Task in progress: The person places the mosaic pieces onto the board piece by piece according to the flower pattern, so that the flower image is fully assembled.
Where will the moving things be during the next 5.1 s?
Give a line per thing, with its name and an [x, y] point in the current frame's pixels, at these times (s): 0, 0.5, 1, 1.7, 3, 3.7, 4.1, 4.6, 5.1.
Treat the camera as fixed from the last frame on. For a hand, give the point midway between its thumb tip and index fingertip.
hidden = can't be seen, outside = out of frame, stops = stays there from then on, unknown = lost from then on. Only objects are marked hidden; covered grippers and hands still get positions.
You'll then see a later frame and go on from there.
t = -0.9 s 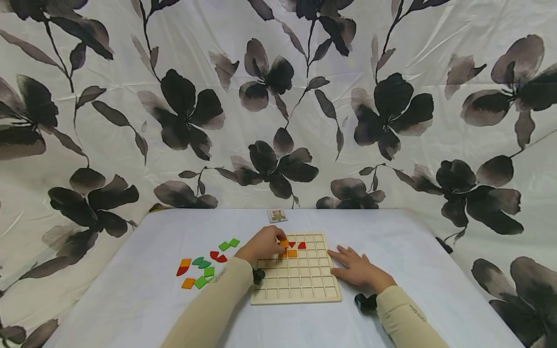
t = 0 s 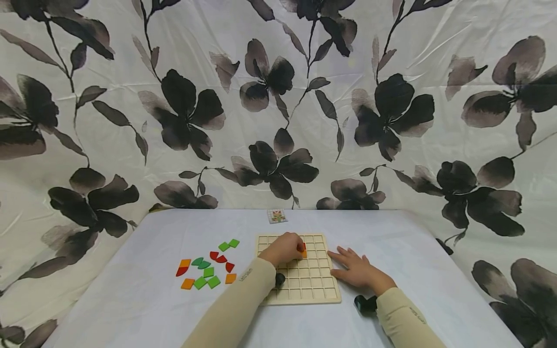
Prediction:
orange square tile: [185, 263] [185, 263] [185, 263] hidden [250, 259] [291, 262] stops
left hand: [295, 253] [284, 246] [236, 239] [180, 260] [242, 260] [280, 263] [284, 263] [258, 255] [198, 256]

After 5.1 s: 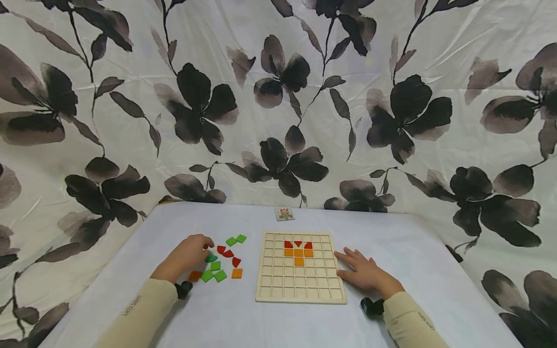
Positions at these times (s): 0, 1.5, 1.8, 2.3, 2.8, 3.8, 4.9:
teal quarter-circle tile: hidden [243, 253] [260, 255] [279, 255] [292, 260] stops
left hand: [207, 250] [237, 249] [252, 251] [273, 253] [285, 257] [284, 258] [242, 248]

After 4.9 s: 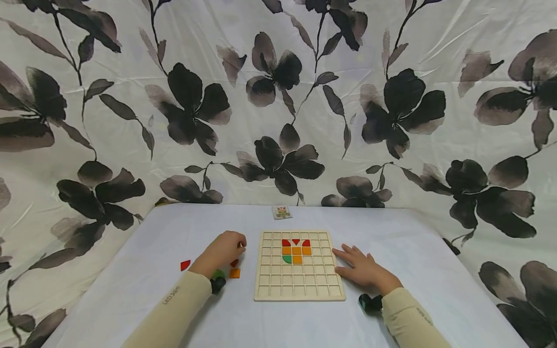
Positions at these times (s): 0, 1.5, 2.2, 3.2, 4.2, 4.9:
teal quarter-circle tile: hidden [223, 254] [278, 254] [309, 260] stops
left hand: [238, 248] [221, 247] [271, 249] [306, 253] [302, 256] [255, 241]

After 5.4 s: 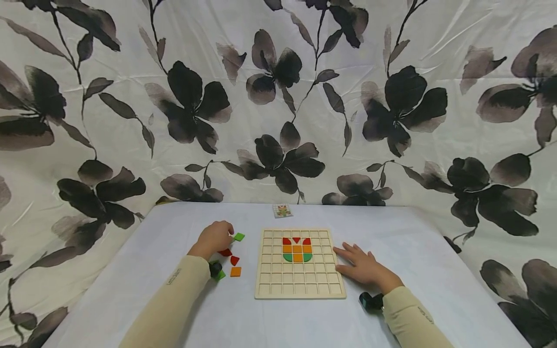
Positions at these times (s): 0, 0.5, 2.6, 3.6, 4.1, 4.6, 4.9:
light green square tile: hidden [230, 239] [298, 267] stops
left hand: [225, 236] [219, 242] [279, 263] [217, 260] [209, 263] [228, 261] [232, 257]

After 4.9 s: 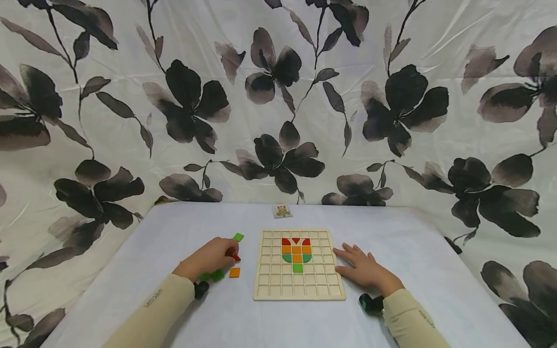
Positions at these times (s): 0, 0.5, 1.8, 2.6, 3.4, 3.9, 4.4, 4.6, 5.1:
red quarter-circle tile: [236, 257] [267, 252] [288, 268] stops
red quarter-circle tile: [225, 253] [225, 253] [225, 253] hidden [230, 246] [269, 246] [308, 263] [312, 266] [311, 267]
left hand: [231, 257] [260, 254] [280, 267] [224, 251] [225, 248] [264, 244] [302, 258] stops

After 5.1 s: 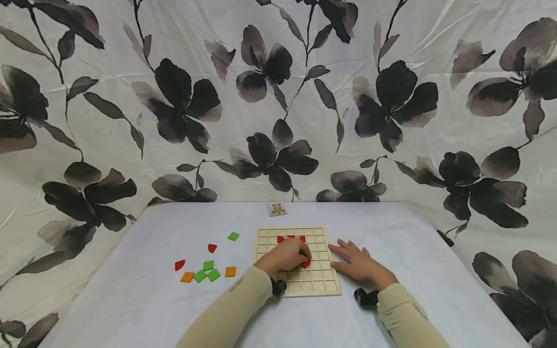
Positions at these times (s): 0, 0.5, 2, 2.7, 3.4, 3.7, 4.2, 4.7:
light green square tile: [208, 265] [208, 265] hidden [209, 263] [258, 261] [271, 264] stops
left hand: [300, 258] [298, 261] [207, 261] [204, 263] [253, 262] [265, 264] [262, 265] [218, 266]

